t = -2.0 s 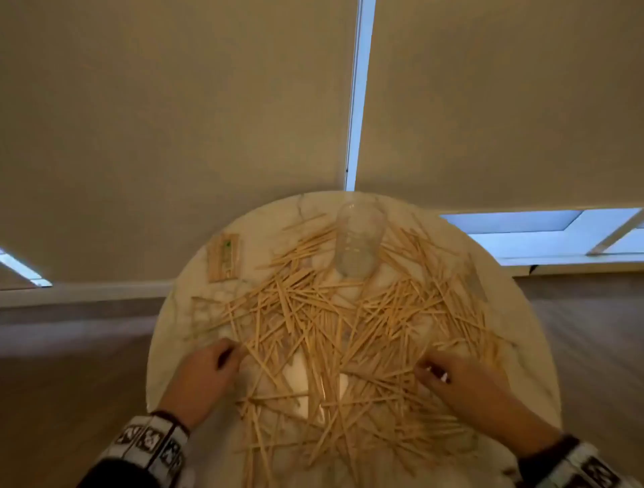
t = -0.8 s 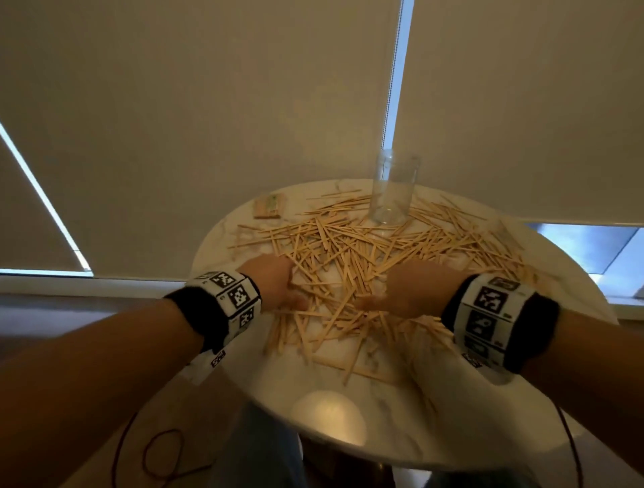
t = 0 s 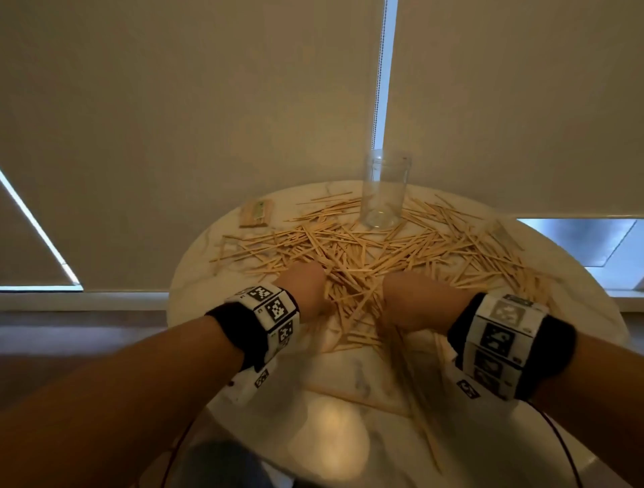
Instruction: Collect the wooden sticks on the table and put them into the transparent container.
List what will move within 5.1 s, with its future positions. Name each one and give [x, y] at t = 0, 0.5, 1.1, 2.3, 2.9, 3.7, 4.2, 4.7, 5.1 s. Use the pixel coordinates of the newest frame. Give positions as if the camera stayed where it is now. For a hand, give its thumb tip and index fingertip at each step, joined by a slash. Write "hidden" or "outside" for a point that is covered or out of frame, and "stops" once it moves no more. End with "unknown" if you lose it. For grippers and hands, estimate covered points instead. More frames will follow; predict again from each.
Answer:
bundle of wooden sticks: hidden hidden hidden [341, 229] [371, 236] [337, 227] [288, 239] [288, 261] [292, 265]
left hand: [340, 304]/[318, 283] [334, 287]/[317, 295] [320, 272]/[317, 286] [348, 209]/[358, 229] [389, 201]/[393, 236] [350, 202]/[359, 208] [292, 197]/[304, 220] [289, 216]/[303, 236] [300, 230]/[309, 239]
right hand: [379, 320]/[399, 317] [388, 316]/[397, 313] [413, 294]/[419, 300] [372, 212]/[380, 198] [383, 155]/[365, 163] [369, 233]/[380, 218] [383, 354]/[377, 327] [390, 332]/[403, 328] [408, 301]/[409, 303]

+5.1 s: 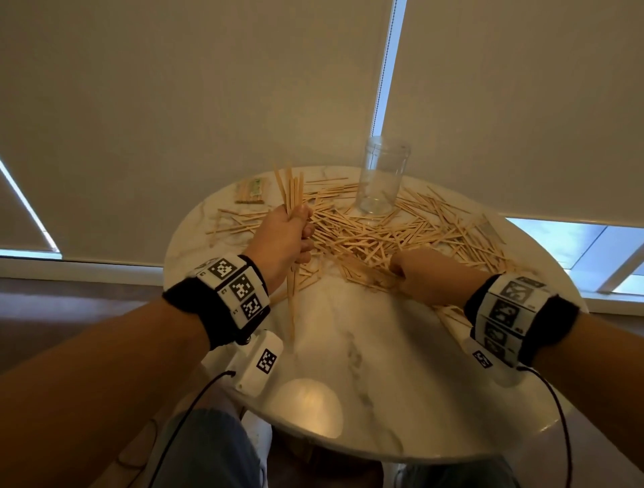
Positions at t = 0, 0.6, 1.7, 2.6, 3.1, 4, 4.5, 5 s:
bundle of wooden sticks: [293, 239] [367, 189] [354, 202] [348, 205] [362, 222] [371, 245] [369, 236] [434, 124]
left hand: [302, 206]/[311, 215] [386, 168]/[380, 183] [361, 177]/[374, 186] [354, 182]/[366, 193] [350, 161]/[350, 187] [393, 220]/[366, 239] [376, 204]/[364, 221] [378, 157]/[362, 155]
right hand: [399, 281]/[400, 283] [377, 196]/[371, 205] [365, 170]/[373, 177] [355, 243]/[357, 234] [368, 231]/[373, 243] [376, 266]/[385, 251] [368, 234]/[384, 240] [441, 107]/[447, 135]

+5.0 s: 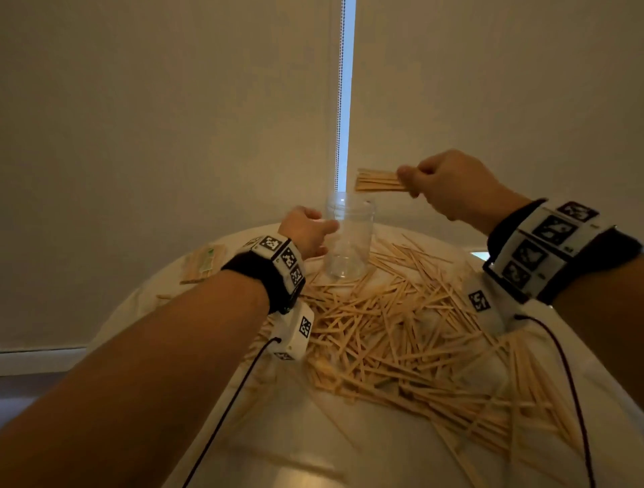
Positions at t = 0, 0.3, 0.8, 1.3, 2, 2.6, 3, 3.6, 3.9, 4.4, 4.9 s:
bundle of wooden sticks: [396, 181] [359, 201] [352, 226] [348, 249] stops
left hand: [338, 222]/[321, 219] [371, 218]/[325, 193] [366, 224]/[333, 201] [366, 231]/[314, 208] [245, 458]/[245, 391] [279, 395]/[278, 373] [281, 395]/[281, 376] [286, 381]/[290, 366] [289, 365]/[288, 354] [281, 331]/[275, 349] [297, 313]/[281, 340]
right hand: [400, 165]/[412, 195] [354, 187]/[372, 191] [343, 198]/[348, 196] [348, 200]/[352, 206] [395, 424]/[410, 373] [370, 383]/[369, 365] [375, 367]/[367, 355] [379, 340]/[373, 344] [378, 328]/[376, 338] [373, 305]/[370, 318] [391, 280]/[385, 295]

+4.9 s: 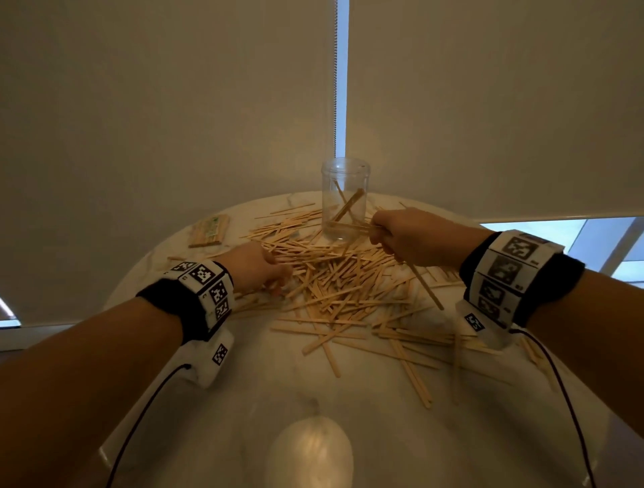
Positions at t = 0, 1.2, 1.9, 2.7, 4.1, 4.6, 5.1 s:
bundle of wooden sticks: hidden [313, 214] [315, 253] [263, 258] [259, 229] [305, 212] [307, 228]
left hand: [295, 263]/[281, 287] [303, 213]/[322, 214] [333, 195]/[335, 243] [265, 201]/[279, 236] [269, 190]/[273, 227] [311, 167]/[321, 196] [308, 175]/[320, 204]
right hand: [380, 230]/[375, 243] [303, 205]/[312, 225] [315, 156]/[313, 182] [377, 311]/[363, 274] [338, 216]/[337, 211] [317, 205]/[317, 208] [307, 210]/[310, 183]

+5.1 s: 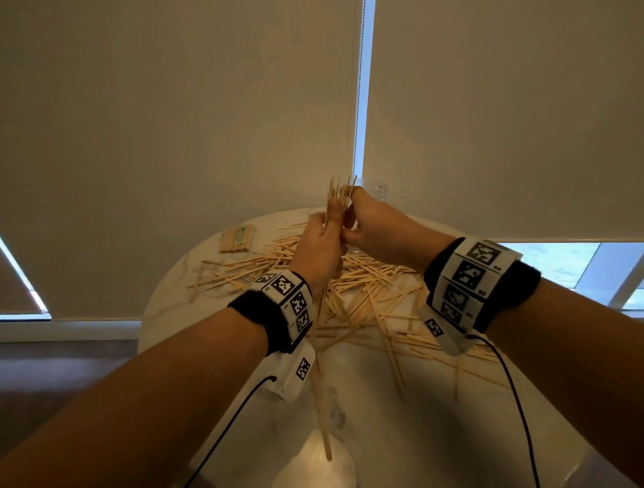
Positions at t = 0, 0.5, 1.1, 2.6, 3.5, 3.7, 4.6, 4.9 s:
bundle of wooden sticks: [333, 241] [336, 254] [316, 241] [352, 262] [370, 279] [369, 281] [400, 163] [363, 189]
left hand: [338, 197]/[344, 221] [365, 214]/[359, 239] [311, 203]/[318, 219] [294, 177]/[311, 204] [376, 253]/[362, 282] [379, 257]/[360, 280] [363, 204]/[334, 194] [382, 201]/[348, 176]
right hand: [334, 226]/[337, 203] [339, 190]/[327, 191] [326, 280]/[328, 288] [363, 274]/[366, 270] [379, 279]/[386, 277] [374, 290]/[381, 277] [401, 145]/[421, 159] [359, 180]/[374, 179]

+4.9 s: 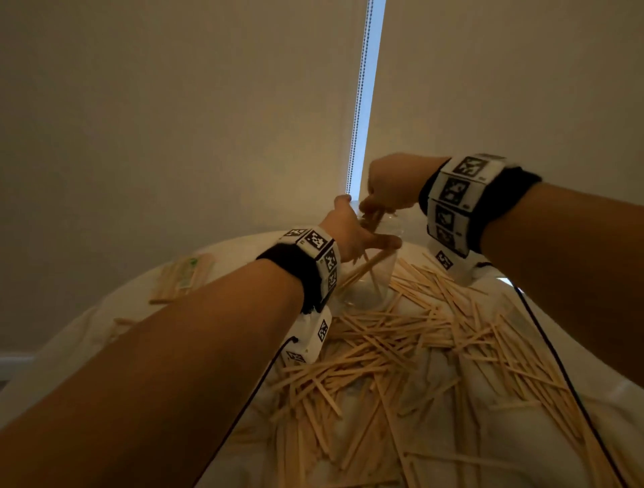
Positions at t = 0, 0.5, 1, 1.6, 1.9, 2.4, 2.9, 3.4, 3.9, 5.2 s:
bundle of wooden sticks: [371, 219] [368, 263] [371, 281] [371, 281] [371, 281] [371, 281] [371, 281] hidden hidden hidden
bundle of wooden sticks: hidden hidden hidden hidden hidden [456, 290] [396, 309] [356, 316] [333, 296] [411, 263]
left hand: [399, 239]/[346, 197] [389, 248]/[350, 204] [365, 288]/[326, 263] [324, 381]/[277, 322] [313, 372]/[264, 363] [293, 332]/[288, 320] [319, 321]/[336, 309] [369, 290]/[392, 303] [340, 249]/[349, 262] [445, 260]/[433, 280]
right hand: [364, 204]/[387, 204] [352, 207]/[368, 215] [377, 264]/[384, 274] [396, 361]/[398, 356] [411, 333]/[422, 340] [466, 313]/[470, 308] [380, 315]/[384, 323] [353, 305]/[347, 319] [340, 284]/[330, 280] [492, 117]/[472, 112]

